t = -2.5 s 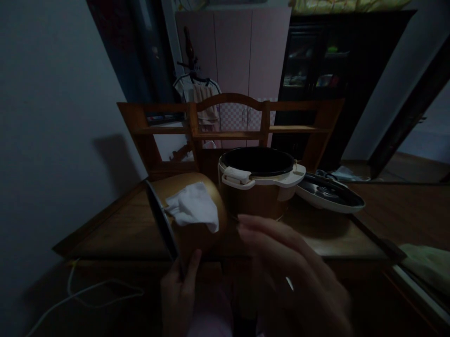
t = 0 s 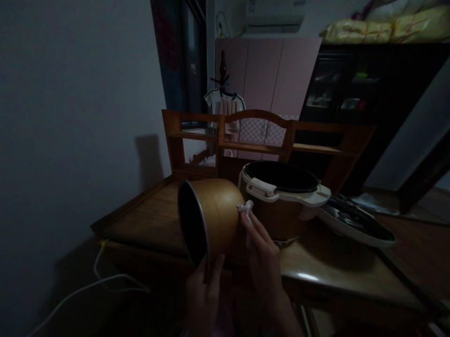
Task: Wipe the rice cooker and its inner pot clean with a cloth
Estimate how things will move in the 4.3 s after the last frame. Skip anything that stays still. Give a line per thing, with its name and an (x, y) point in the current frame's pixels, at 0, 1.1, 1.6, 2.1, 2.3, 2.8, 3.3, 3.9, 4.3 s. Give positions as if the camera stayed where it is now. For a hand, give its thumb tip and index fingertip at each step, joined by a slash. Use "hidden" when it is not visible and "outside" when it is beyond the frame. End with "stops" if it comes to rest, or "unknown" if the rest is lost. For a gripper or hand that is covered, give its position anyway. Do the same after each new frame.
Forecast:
gold inner pot: (213, 221) (212, 220) (214, 221) (213, 211) (214, 222) (212, 224) stops
white cloth: (245, 212) hidden hidden (205, 260) (246, 185) (224, 193) (222, 202) (220, 209) (220, 214)
left hand: (221, 258)/(220, 253) (217, 259)/(216, 261) (220, 260)/(218, 258) (219, 263)/(217, 260) (218, 270)/(214, 263) (219, 272)/(219, 268) (222, 269)/(219, 266) (218, 266)/(217, 263) (218, 265)/(216, 257)

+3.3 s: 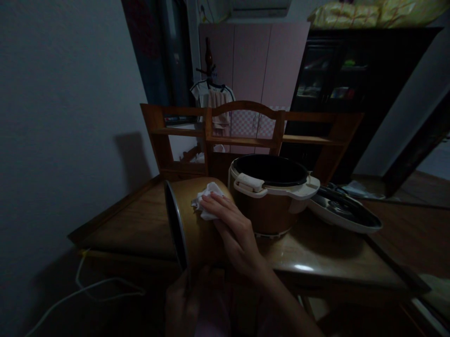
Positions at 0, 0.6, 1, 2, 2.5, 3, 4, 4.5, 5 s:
gold inner pot: (200, 227) (200, 228) (199, 227) (200, 224) (203, 222) (202, 221) (199, 217) stops
white cloth: (208, 201) (206, 209) (206, 214) (210, 224) (274, 242) (296, 258) (264, 257) (262, 259) (235, 286)
left hand: (209, 271)/(208, 267) (206, 269)/(207, 264) (205, 268)/(205, 258) (207, 269)/(207, 263) (205, 267)/(205, 262) (205, 266)/(202, 261) (210, 263)/(216, 250) (209, 258)/(217, 251) (213, 273)/(216, 263)
right hand: (218, 218)/(202, 202) (218, 228)/(200, 214) (217, 234)/(200, 220) (221, 245)/(201, 237) (276, 247)/(259, 228) (281, 260)/(278, 233) (252, 269)/(256, 272) (227, 279)/(225, 278) (246, 278)/(236, 280)

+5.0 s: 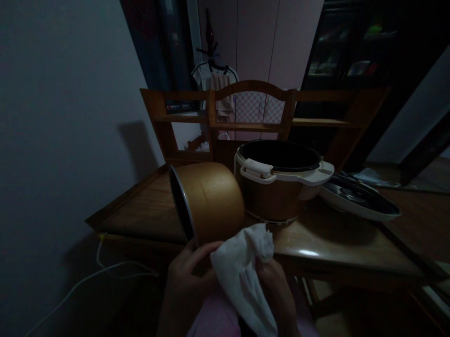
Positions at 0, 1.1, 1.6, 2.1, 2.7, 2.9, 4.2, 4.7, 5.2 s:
gold inner pot: (207, 203) (208, 204) (211, 207) (204, 206) (202, 206) (202, 207) (199, 205) stops
white cloth: (243, 270) (323, 244) (308, 241) (295, 239) (244, 203) (244, 203) (241, 207) (258, 211) (264, 214)
left hand: (221, 256)/(224, 247) (215, 246)/(202, 223) (222, 238)/(214, 235) (213, 247)/(207, 242) (202, 251)/(203, 247) (201, 251)/(200, 246) (201, 253)/(202, 247) (199, 254)/(202, 246) (201, 257)/(203, 246)
right hand: (254, 262)/(245, 264) (304, 265)/(316, 249) unknown

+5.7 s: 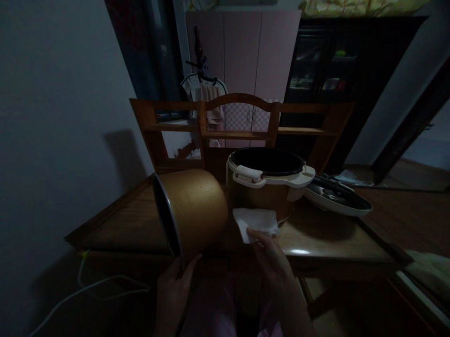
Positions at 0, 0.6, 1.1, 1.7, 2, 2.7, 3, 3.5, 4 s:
white cloth: (239, 219) (214, 221) (219, 227) (230, 242) (244, 224) (219, 206) (223, 212) (231, 218) (201, 190)
left hand: (195, 264)/(197, 255) (195, 260)/(194, 251) (198, 257)/(197, 251) (199, 258)/(196, 252) (200, 258)/(196, 252) (206, 264)/(199, 257) (208, 259)/(200, 252) (205, 255)/(203, 248) (208, 217)/(207, 211)

